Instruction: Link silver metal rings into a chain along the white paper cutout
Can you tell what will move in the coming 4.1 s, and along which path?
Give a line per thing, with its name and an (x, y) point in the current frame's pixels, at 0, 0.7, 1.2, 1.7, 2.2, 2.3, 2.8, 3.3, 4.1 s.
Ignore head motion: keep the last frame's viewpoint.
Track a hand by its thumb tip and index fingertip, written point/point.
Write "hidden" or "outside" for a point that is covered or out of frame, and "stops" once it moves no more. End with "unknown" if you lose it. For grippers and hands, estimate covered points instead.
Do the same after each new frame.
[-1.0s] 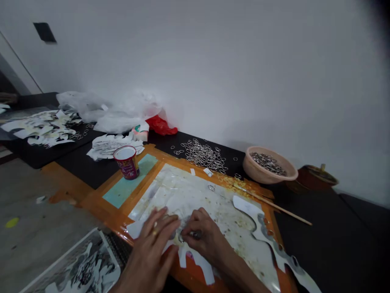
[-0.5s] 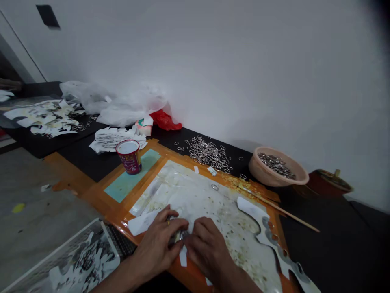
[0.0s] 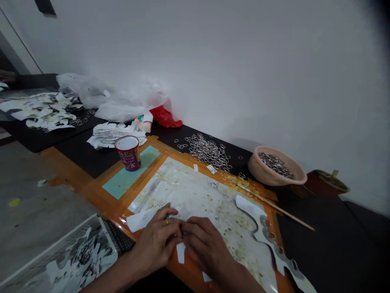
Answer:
left hand: (176, 236)/(179, 243) (175, 237)/(182, 243) (175, 234)/(181, 244) (178, 236)/(179, 239) (180, 233)/(188, 232) (180, 233)/(188, 237) (174, 236)/(178, 246) (171, 236)/(174, 237) (172, 233)/(178, 236)
right hand: (187, 239)/(183, 242) (191, 241)/(187, 248) (191, 239)/(186, 245) (192, 252)/(180, 245) (191, 253)/(183, 247) (192, 254)/(184, 248) (193, 254)/(183, 249) (187, 265)/(179, 241) (190, 262)/(181, 238)

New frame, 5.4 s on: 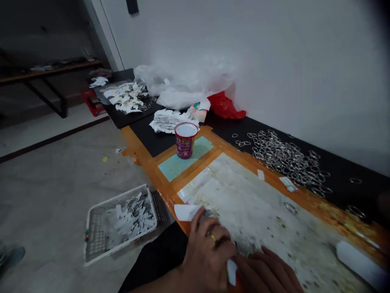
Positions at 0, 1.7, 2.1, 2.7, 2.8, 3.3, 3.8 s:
white paper cutout with tabs: (229, 248) (229, 247) (230, 244) (222, 246) (224, 245) (228, 241) (247, 256)
silver metal ring: hidden hidden hidden (232, 248) (231, 249) (253, 250) (263, 268)
left hand: (231, 257)/(238, 257) (239, 280)/(234, 255) (238, 287)/(232, 260) (221, 276)/(225, 257) (216, 271)/(225, 257) (212, 248)/(197, 229) (260, 260)/(243, 232)

